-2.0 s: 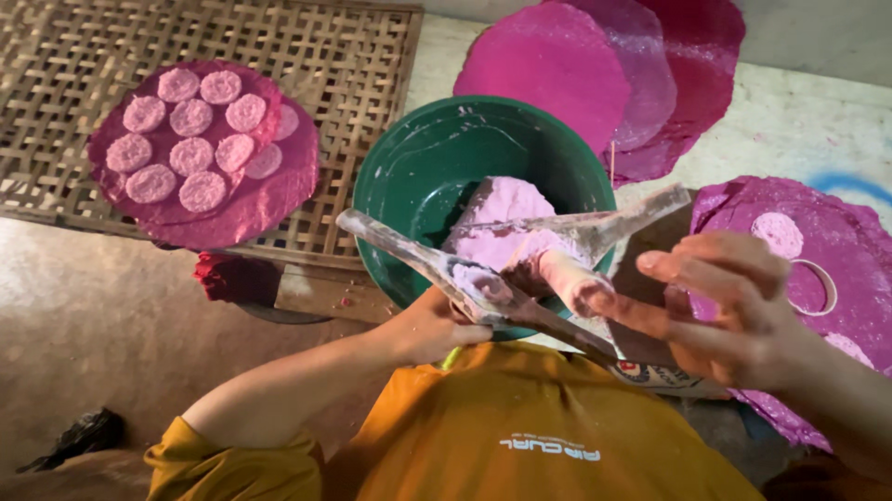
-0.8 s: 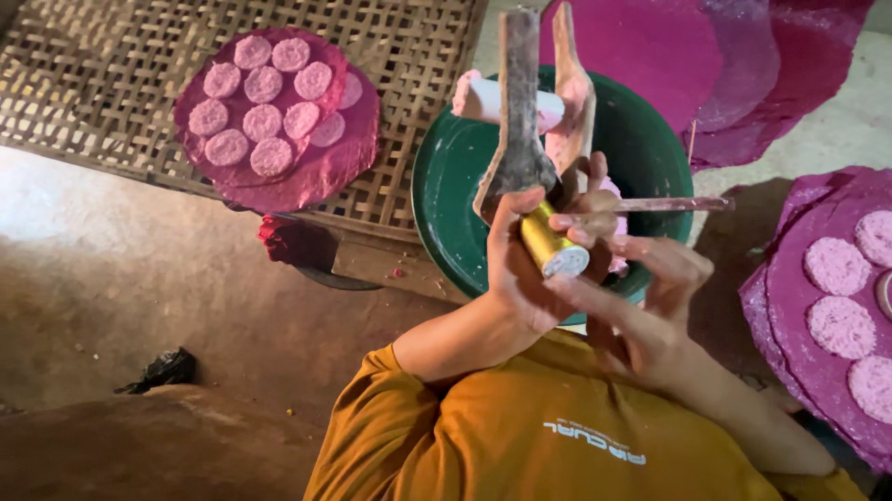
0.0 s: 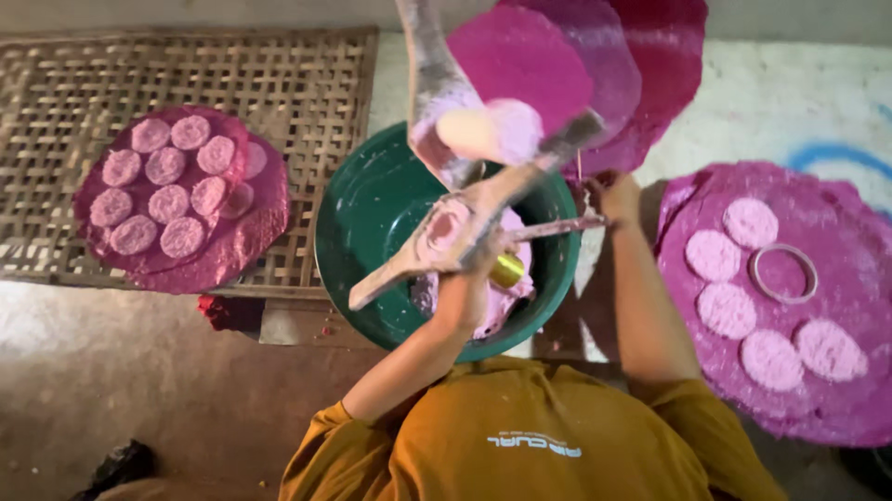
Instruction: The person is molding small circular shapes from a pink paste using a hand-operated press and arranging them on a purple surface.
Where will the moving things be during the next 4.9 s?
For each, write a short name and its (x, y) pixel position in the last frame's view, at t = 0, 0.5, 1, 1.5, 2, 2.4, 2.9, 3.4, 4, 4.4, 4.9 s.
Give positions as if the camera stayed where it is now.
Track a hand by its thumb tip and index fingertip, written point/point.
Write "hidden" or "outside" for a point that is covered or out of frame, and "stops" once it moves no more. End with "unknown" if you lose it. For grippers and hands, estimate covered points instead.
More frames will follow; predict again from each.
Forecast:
wooden hand press with brass nozzle: (467, 195) (493, 184) (562, 214) (552, 229) (543, 228) (558, 238) (545, 198) (497, 222) (504, 232) stops
thin wooden skewer: (580, 167) (732, 124) (683, 201) (655, 185) (628, 185) (647, 190) (613, 129) (626, 314) (560, 313) (540, 306) (534, 300)
left hand: (502, 244)/(503, 236) (533, 220)/(527, 204) (584, 267)/(585, 237) (569, 284)/(567, 263) (565, 282)/(563, 257) (568, 290)/(565, 265) (555, 252)/(555, 249) (496, 215)/(470, 184) (494, 221)/(473, 192) (500, 225)/(475, 194) (505, 230)/(479, 192)
right hand: (591, 181)/(596, 175) (746, 111)/(748, 117) (659, 222)/(657, 209) (637, 223)/(635, 210) (623, 207)/(614, 198) (691, 135)/(684, 143) (592, 238)/(577, 236) (715, 341)/(711, 354) (551, 307)/(553, 300) (532, 303)/(532, 298) (531, 309)/(528, 295)

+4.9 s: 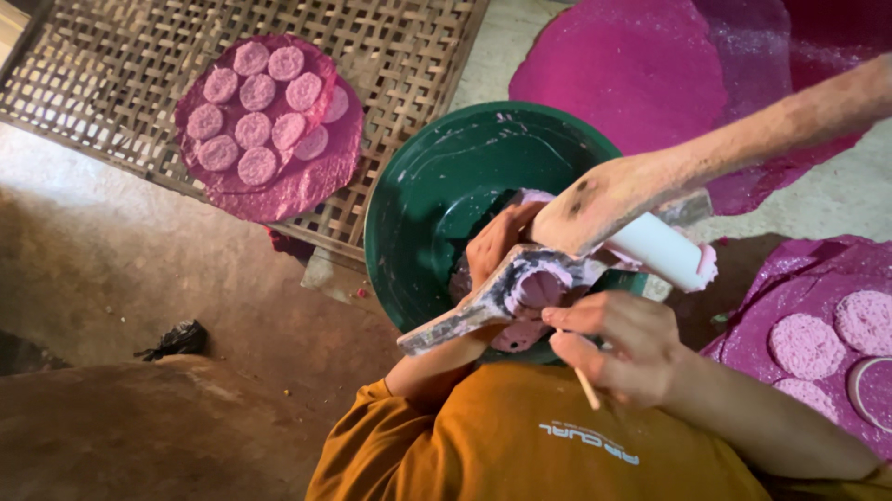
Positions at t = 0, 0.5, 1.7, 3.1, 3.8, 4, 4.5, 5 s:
wooden hand press with brass nozzle: (560, 255) (563, 258) (569, 256) (563, 254) (564, 256) (565, 256) (568, 244) (451, 175)
thin wooden skewer: (569, 348) (581, 363) (570, 359) (623, 393) (597, 358) (600, 356) (609, 340) (655, 304)
left hand: (558, 255)/(539, 207) (562, 264)/(549, 222) (562, 252)/(556, 211) (558, 239)/(540, 204) (559, 242)/(543, 204) (560, 244)/(544, 207) (555, 253)/(541, 220) (468, 231)/(496, 181)
right hand: (564, 351)/(564, 339) (566, 344)/(575, 345) (553, 348)/(558, 342) (606, 379)/(620, 377) (582, 353)/(587, 339) (581, 348)/(587, 329) (592, 336)/(591, 321) (724, 232)/(729, 226)

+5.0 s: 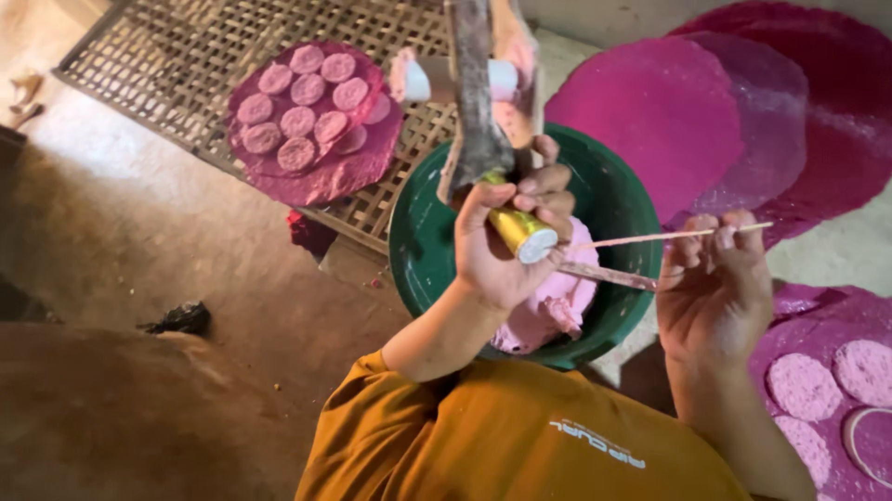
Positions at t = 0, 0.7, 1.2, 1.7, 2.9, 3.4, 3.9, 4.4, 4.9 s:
wooden hand press with brass nozzle: (495, 139) (489, 156) (425, 174) (446, 227) (539, 235) (521, 214) (504, 177) (525, 157) (544, 198)
thin wooden skewer: (669, 235) (661, 251) (765, 165) (709, 172) stops
brown-handled paste knife: (602, 274) (602, 274) (602, 274) (547, 236) (623, 256) (611, 251) (609, 194) (594, 206) (593, 215)
left hand: (501, 192)/(533, 153) (500, 206)/(535, 168) (460, 228)/(456, 177) (472, 229)/(450, 202) (542, 268)/(537, 200) (526, 252)/(521, 191) (536, 208)/(533, 172) (538, 194)/(524, 160) (539, 213)/(532, 152)
right hand: (733, 241)/(738, 237) (732, 240)/(735, 252) (798, 216)/(861, 171) (613, 258)/(584, 243) (667, 282)/(660, 269) (702, 308)/(676, 282) (661, 260)/(650, 219) (610, 252)/(610, 216) (609, 243)/(596, 236)

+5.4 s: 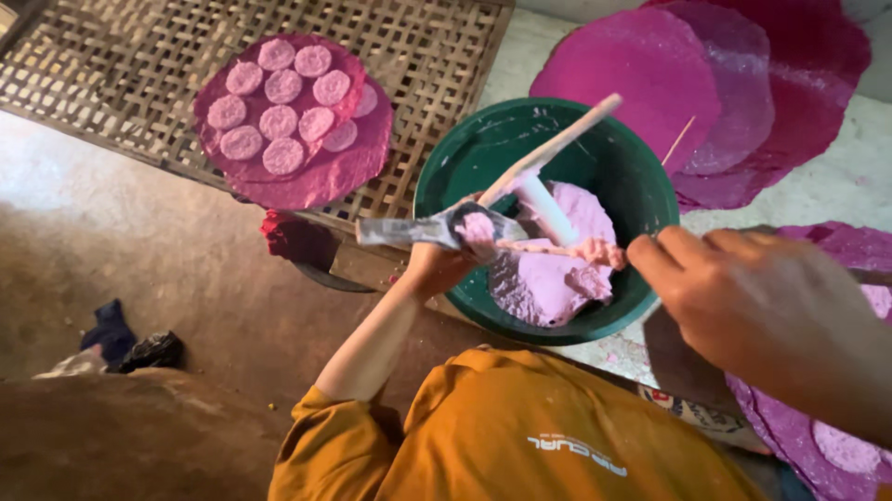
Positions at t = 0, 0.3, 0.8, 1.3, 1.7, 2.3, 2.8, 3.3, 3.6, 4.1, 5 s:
wooden hand press with brass nozzle: (488, 213) (517, 220) (483, 180) (480, 164) (569, 228) (643, 435) outside outside outside outside outside
brown-handled paste knife: (606, 253) (665, 256) (547, 238) (545, 253) (560, 315) stops
white ring mold: (878, 372) (878, 372) (878, 372) (878, 372) (878, 372) (878, 372) (878, 372) (878, 372) (878, 372) outside (843, 308)
left hand: (501, 232)/(491, 197) (531, 236)/(537, 220) (491, 204)/(469, 164) (494, 196)/(465, 136) (521, 278)/(552, 259) (619, 450)/(642, 414) (814, 468)/(843, 436) (697, 290)/(696, 260) (844, 358)/(873, 341) (859, 236)/(846, 224) (821, 266)/(825, 250)
right hand: (675, 273)/(644, 240) (571, 261)/(576, 254) (562, 278)/(554, 241) (563, 285)/(555, 267) (647, 250)/(615, 234) outside/(733, 498) outside outside outside outside outside

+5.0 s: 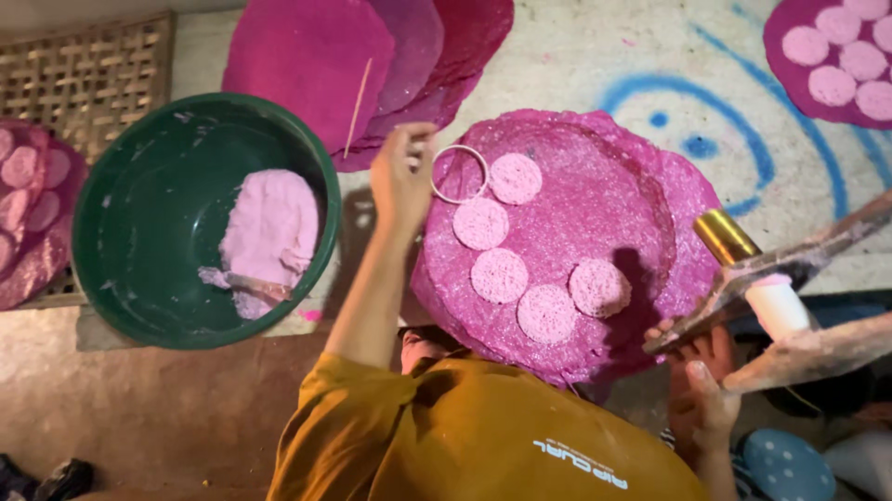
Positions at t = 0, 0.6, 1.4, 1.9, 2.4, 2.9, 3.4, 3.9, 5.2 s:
wooden hand press with brass nozzle: (771, 295) (784, 295) (646, 219) (377, 98) (357, 107) (357, 107) (357, 107) (357, 107) (379, 80)
white ring mold: (459, 174) (538, 203) (307, 238) (299, 252) (296, 265) (440, 286) (542, 247) (594, 260) (467, 193)
left hand: (435, 145)/(431, 131) (505, 183)/(500, 173) (345, 270)/(338, 252) (345, 295)/(350, 282) (364, 310)/(366, 300) (438, 328)/(461, 321) (503, 281)/(507, 271) (549, 269)/(549, 261) (372, 265)/(377, 251)
right hand: (694, 367)/(704, 304) (700, 361)/(711, 307) (596, 304)/(608, 260) (385, 134)/(423, 93) (354, 255)/(335, 237) (486, 252)/(489, 250) (875, 302)/(864, 278) (807, 278)/(800, 255) (373, 117)/(412, 71)

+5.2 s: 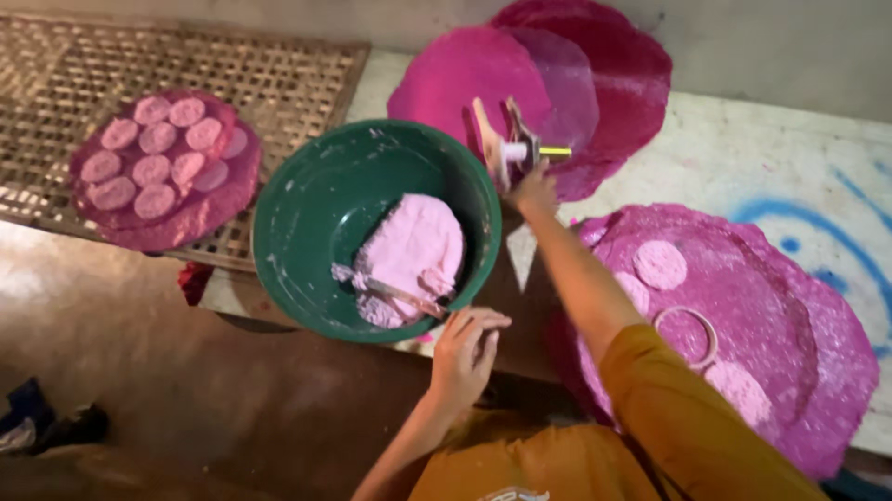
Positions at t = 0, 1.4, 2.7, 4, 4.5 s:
wooden hand press with brass nozzle: (516, 150) (723, 326) (680, 297) outside outside
white ring mold: (683, 338) (683, 338) (683, 338) (655, 340) (729, 341)
left hand: (494, 331)/(504, 321) (622, 238)/(647, 226) (603, 199)/(618, 207) (629, 376)/(645, 297) (691, 360)/(705, 324)
right hand: (497, 179)/(546, 150) (809, 384)/(756, 395) (719, 345)/(710, 377) outside/(831, 423) outside

